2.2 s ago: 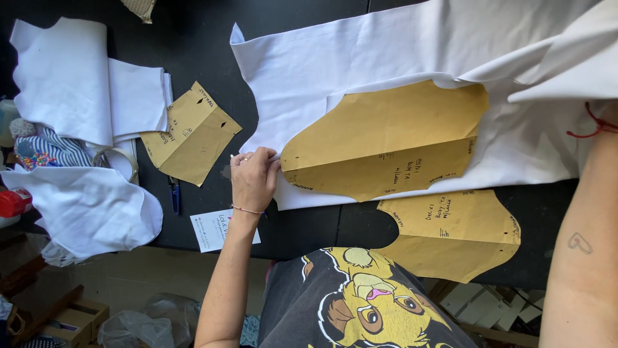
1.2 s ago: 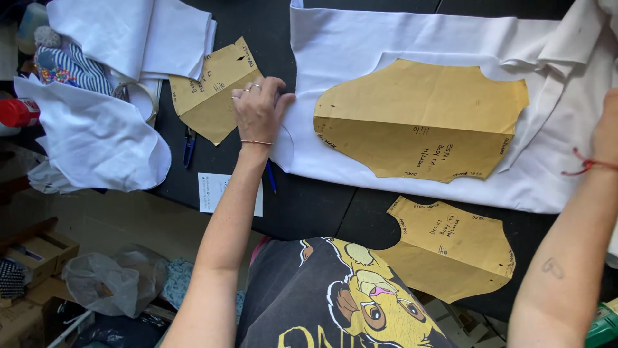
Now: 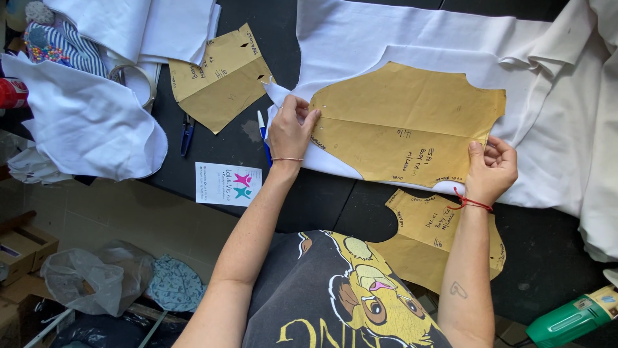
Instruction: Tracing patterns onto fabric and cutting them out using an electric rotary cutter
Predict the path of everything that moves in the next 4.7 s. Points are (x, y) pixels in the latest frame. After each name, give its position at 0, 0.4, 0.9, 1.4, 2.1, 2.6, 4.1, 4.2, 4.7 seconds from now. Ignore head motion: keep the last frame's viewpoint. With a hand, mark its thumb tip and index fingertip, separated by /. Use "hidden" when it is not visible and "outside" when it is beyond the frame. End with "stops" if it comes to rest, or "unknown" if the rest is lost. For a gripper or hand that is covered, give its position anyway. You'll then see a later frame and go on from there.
left hand: (318, 113)/(305, 110) (313, 112)/(300, 104) (404, 161)/(411, 127) (405, 168)/(414, 129) (406, 169)/(415, 132) (366, 143)/(348, 103) (315, 115)/(301, 118) (317, 115)/(299, 114) (377, 175)/(385, 132)
right hand: (474, 141)/(491, 139) (470, 141)/(486, 139) (475, 142)/(489, 142) (426, 139)/(444, 123) (427, 126)/(447, 102) (450, 111)/(483, 87) (451, 113)/(483, 94) stops

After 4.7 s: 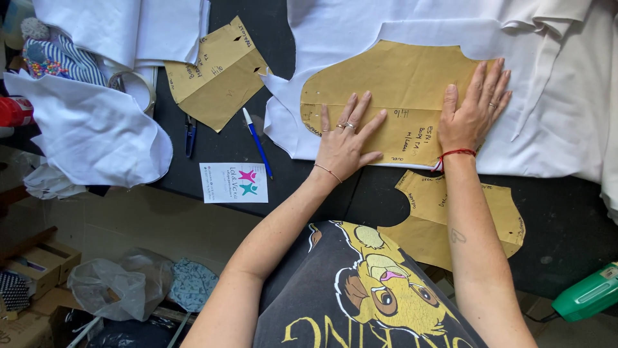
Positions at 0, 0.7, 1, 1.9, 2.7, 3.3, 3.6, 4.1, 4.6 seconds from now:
blue and white pen: (257, 143) (257, 143) (257, 143) (257, 143) (255, 139) (318, 76) (343, 55) (418, 40) (452, 47)
left hand: (381, 156)/(384, 110) (377, 169)/(382, 94) (381, 168)/(381, 94) (387, 165)/(375, 104) (368, 151)/(363, 111) (368, 151)/(363, 122) (366, 149)/(360, 116) (369, 152)/(363, 106) (371, 151)/(365, 105)
right hand: (453, 84)/(484, 61) (452, 85)/(483, 60) (452, 112)/(483, 88) (467, 140)/(489, 136) (261, 154)/(269, 151) (295, 95)/(295, 89) (314, 64)/(316, 59) (385, 38)/(392, 37) (424, 39)/(431, 38)

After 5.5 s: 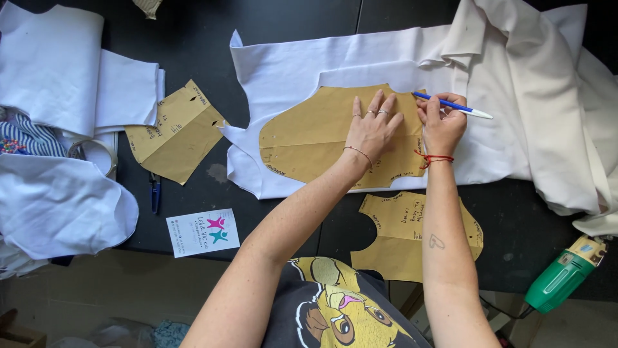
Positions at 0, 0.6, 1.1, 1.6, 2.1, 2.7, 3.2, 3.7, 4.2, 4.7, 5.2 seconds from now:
blue and white pen: (452, 105) (455, 117) (452, 140) (452, 187) (454, 192) (454, 190) (446, 174) (452, 181) (363, 189) (383, 187) (398, 184)
left hand: (388, 149)/(398, 118) (410, 129)/(424, 117) (409, 129)/(429, 109) (399, 129)/(428, 106) (413, 169)/(425, 163) (403, 170)/(423, 160) (398, 174)/(425, 161) (372, 178)/(387, 168) (335, 187)/(342, 180) (334, 192)/(344, 181) (333, 193)/(345, 181)
right hand: (432, 96)/(436, 96) (448, 107)/(450, 103) (448, 131)/(449, 126) (447, 176)/(446, 171) (449, 182)/(448, 178) (429, 184)/(431, 183) (424, 172)/(426, 174) (427, 176)/(429, 179) (344, 194)/(344, 192) (362, 192)/(361, 191) (377, 186)/(378, 186)

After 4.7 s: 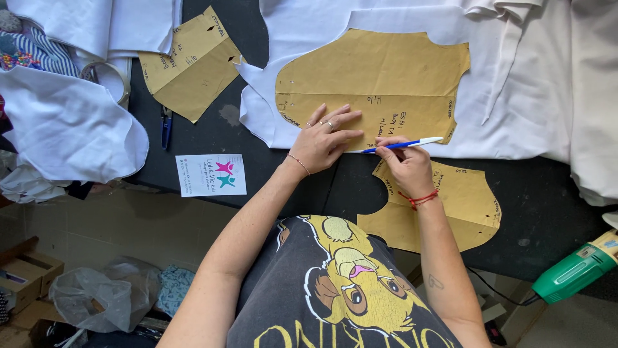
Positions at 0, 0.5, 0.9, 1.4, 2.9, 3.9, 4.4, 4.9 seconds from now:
large brown paper pattern: (375, 92) (375, 92) (375, 92) (375, 92) (239, 54) (153, 65) stops
blue and white pen: (402, 145) (419, 143) (444, 143) (297, 121) (519, 210) stops
green electric rotary cutter: (577, 269) (577, 269) (577, 269) (577, 269) (592, 256) (448, 214) (457, 193) (491, 175)
left hand: (348, 146)/(361, 135) (347, 147)/(361, 135) (345, 145)/(356, 133) (285, 95)/(290, 91) (181, 133)/(168, 131) (419, 166)/(443, 150) (419, 164)/(441, 149) (421, 160)/(441, 146)
right hand: (378, 146)/(377, 146) (396, 143)/(396, 143) (420, 142)/(422, 143) (282, 121)/(279, 118) (578, 245)/(609, 267) (428, 212)/(455, 209) (435, 182)/(460, 183) (469, 179)/(495, 166)

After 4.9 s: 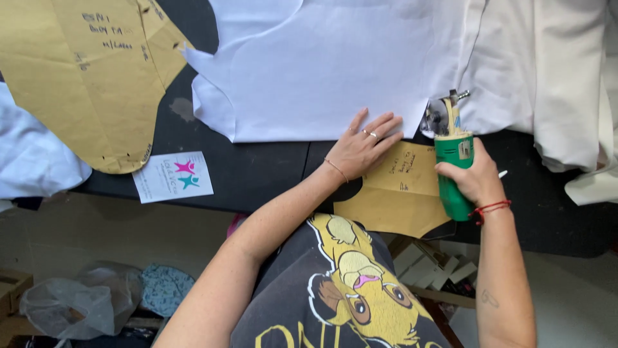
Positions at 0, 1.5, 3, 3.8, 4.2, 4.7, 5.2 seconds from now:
green electric rotary cutter: (453, 159) (443, 93) (483, 3) outside (446, 0) (426, 4) outside
left hand: (386, 148)/(404, 134) (345, 52)/(353, 43) (340, 49)/(348, 36) (338, 50)/(346, 38) (338, 43)/(346, 34) (338, 40)/(345, 35) (336, 46)/(345, 40)
right hand: (433, 166)/(457, 149) (425, 97)/(442, 95) (503, 41)/(498, 5) (484, 37)/(475, 4) (462, 42)/(451, 5) (431, 44)/(431, 9) (458, 16)/outside

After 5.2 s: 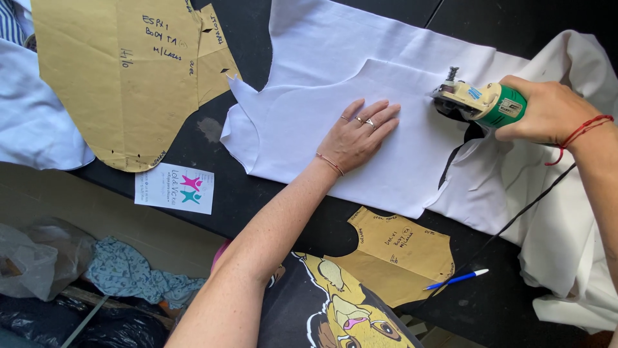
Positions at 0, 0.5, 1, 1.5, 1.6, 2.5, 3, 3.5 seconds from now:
green electric rotary cutter: (489, 103) (462, 95) (417, 77) (411, 55) (406, 58) (348, 75) (309, 79) (355, 95)
left hand: (384, 127)/(394, 124) (383, 128)/(395, 124) (380, 124)/(391, 121) (343, 148)/(352, 137) (317, 157)/(324, 143) (266, 173)/(264, 157) (263, 172)/(261, 159) (255, 150)/(251, 116)
right hand: (502, 137)/(501, 105) (474, 130)/(477, 97) (426, 112)/(433, 79) (437, 83)/(429, 48) (434, 81)/(423, 48) (375, 98)/(365, 66) (335, 101)/(324, 68) (377, 129)/(367, 80)

